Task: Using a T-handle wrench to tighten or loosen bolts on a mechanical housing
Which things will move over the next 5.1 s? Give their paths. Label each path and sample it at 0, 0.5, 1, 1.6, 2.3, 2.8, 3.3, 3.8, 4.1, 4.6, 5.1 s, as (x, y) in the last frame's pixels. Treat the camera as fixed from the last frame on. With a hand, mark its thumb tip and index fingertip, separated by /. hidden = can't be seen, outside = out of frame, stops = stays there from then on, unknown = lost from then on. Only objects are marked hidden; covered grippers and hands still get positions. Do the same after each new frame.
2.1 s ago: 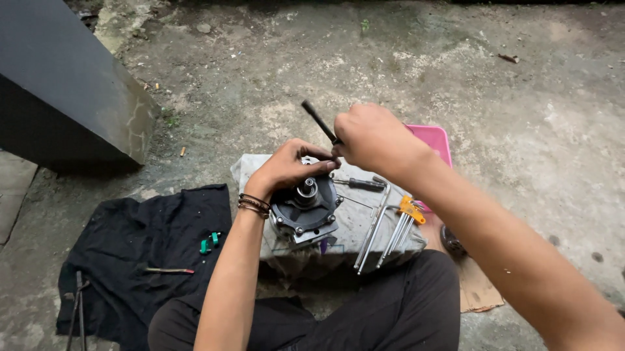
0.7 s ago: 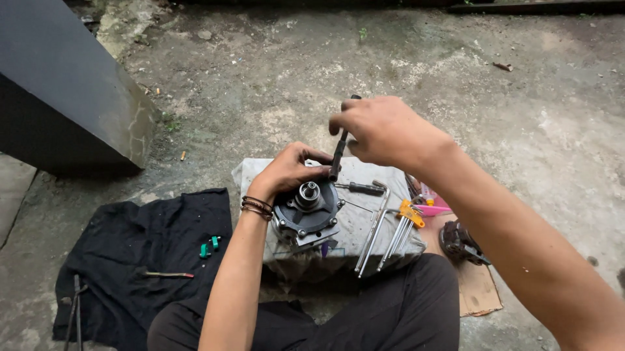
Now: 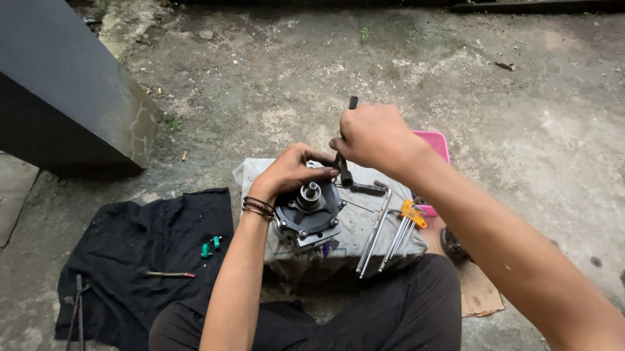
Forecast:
right hand: (342, 145)/(359, 144) (341, 146)/(358, 147) (352, 161)/(351, 140) (336, 144)/(359, 149) (339, 145)/(356, 148) (347, 151)/(353, 142) (341, 144)/(362, 141) (341, 153)/(360, 146) (335, 147)/(356, 152) (351, 149)/(354, 144) (337, 145)/(358, 151)

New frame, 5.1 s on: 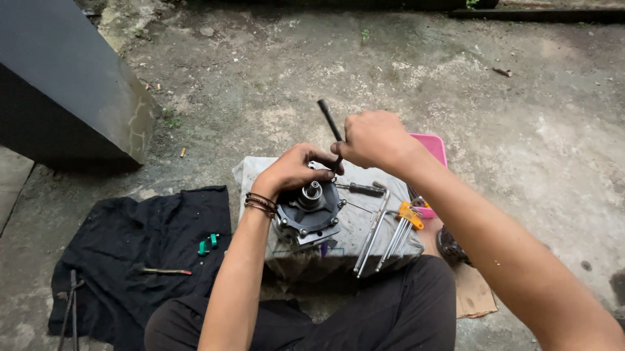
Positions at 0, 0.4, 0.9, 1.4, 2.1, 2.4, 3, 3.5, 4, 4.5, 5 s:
black Y-shaped socket wrench: (342, 148) (347, 152) (347, 152) (354, 160) (347, 158) (345, 148) (363, 152) (358, 155) (360, 156) (357, 150) (354, 152)
left hand: (330, 179)/(341, 168) (330, 180)/(341, 169) (329, 178)/(340, 167) (312, 148)/(335, 142) (334, 203)/(323, 182) (334, 201)/(323, 182) (333, 202)/(323, 181) stops
right hand: (339, 144)/(360, 150) (344, 140)/(356, 154) (350, 158)/(341, 140) (335, 163)/(358, 161) (342, 157)/(356, 156) (337, 153)/(354, 156) (354, 161)/(358, 148) (373, 155)/(346, 158) (372, 154)/(354, 163) (356, 153)/(349, 157) (355, 155)/(348, 162)

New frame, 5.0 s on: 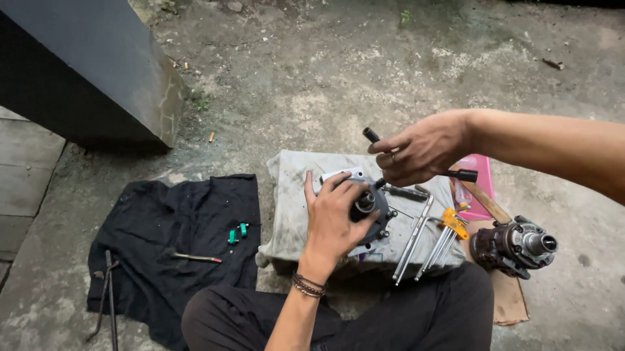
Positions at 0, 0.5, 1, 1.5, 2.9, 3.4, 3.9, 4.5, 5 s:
black Y-shaped socket wrench: (402, 164) (405, 161) (403, 162) (412, 163) (419, 199) (420, 197) (408, 187) (421, 195) (409, 186)
left hand: (380, 215)/(370, 190) (381, 214)/(370, 192) (381, 214)/(371, 189) (381, 219)/(370, 193) (385, 222)/(397, 198) (385, 210)/(381, 200) (386, 212)/(386, 203) (396, 208)/(397, 199) (396, 210)/(399, 200)
right hand: (403, 168)/(394, 174) (397, 177)/(402, 167) (389, 175)/(405, 163) (404, 168)/(415, 163) (404, 204)/(422, 201) (406, 203)/(412, 193) (414, 199)/(420, 186) (438, 163)/(421, 156) (420, 186)/(427, 180)

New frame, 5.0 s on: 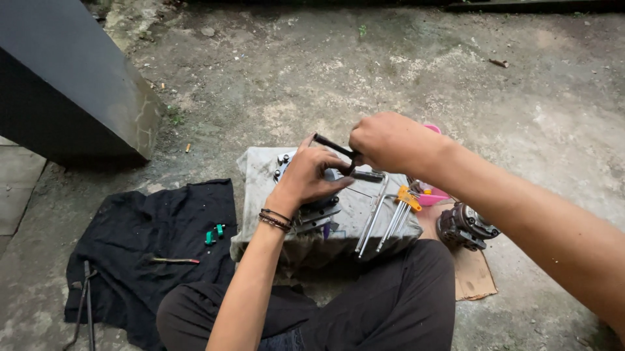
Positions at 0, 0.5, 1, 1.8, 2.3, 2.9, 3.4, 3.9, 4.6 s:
right hand: (364, 156)/(369, 151) (353, 155)/(368, 153) (364, 154)/(373, 151) (367, 157)/(371, 151) (352, 157)/(376, 168) (352, 156)/(373, 151) (360, 154)/(362, 153) (352, 158)/(376, 157) (356, 163)/(380, 163)

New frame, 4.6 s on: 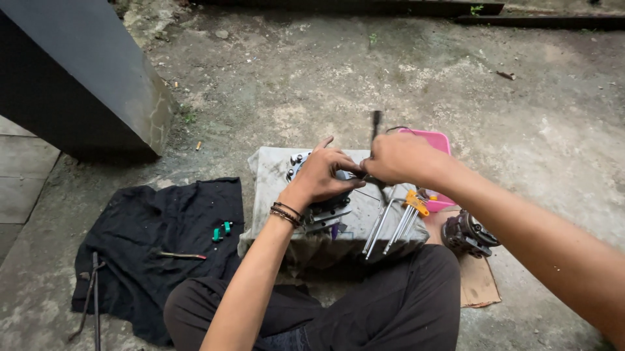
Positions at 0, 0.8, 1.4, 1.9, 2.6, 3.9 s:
right hand: (366, 166)/(389, 168) (362, 161)/(382, 166) (369, 165)/(384, 160) (378, 157)/(373, 155) (363, 166)/(383, 168) (370, 166)/(374, 171)

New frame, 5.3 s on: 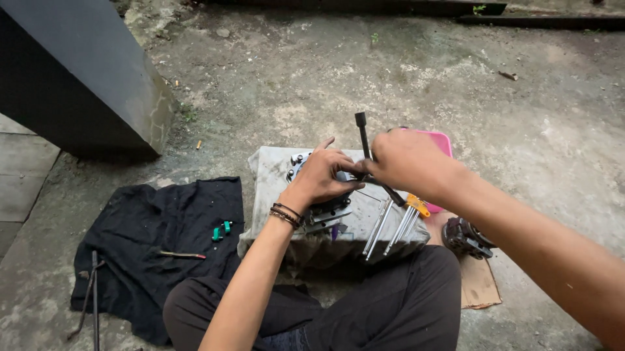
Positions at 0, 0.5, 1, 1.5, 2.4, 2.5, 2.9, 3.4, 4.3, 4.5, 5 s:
right hand: (365, 166)/(387, 165) (376, 162)/(386, 164) (389, 143)/(375, 142) (364, 168)/(383, 163) (365, 169)/(386, 162) (365, 167)/(390, 171) (386, 154)/(377, 159) (372, 173)/(385, 167) (385, 152)/(381, 159) (387, 153)/(375, 161) (366, 187)/(365, 166)

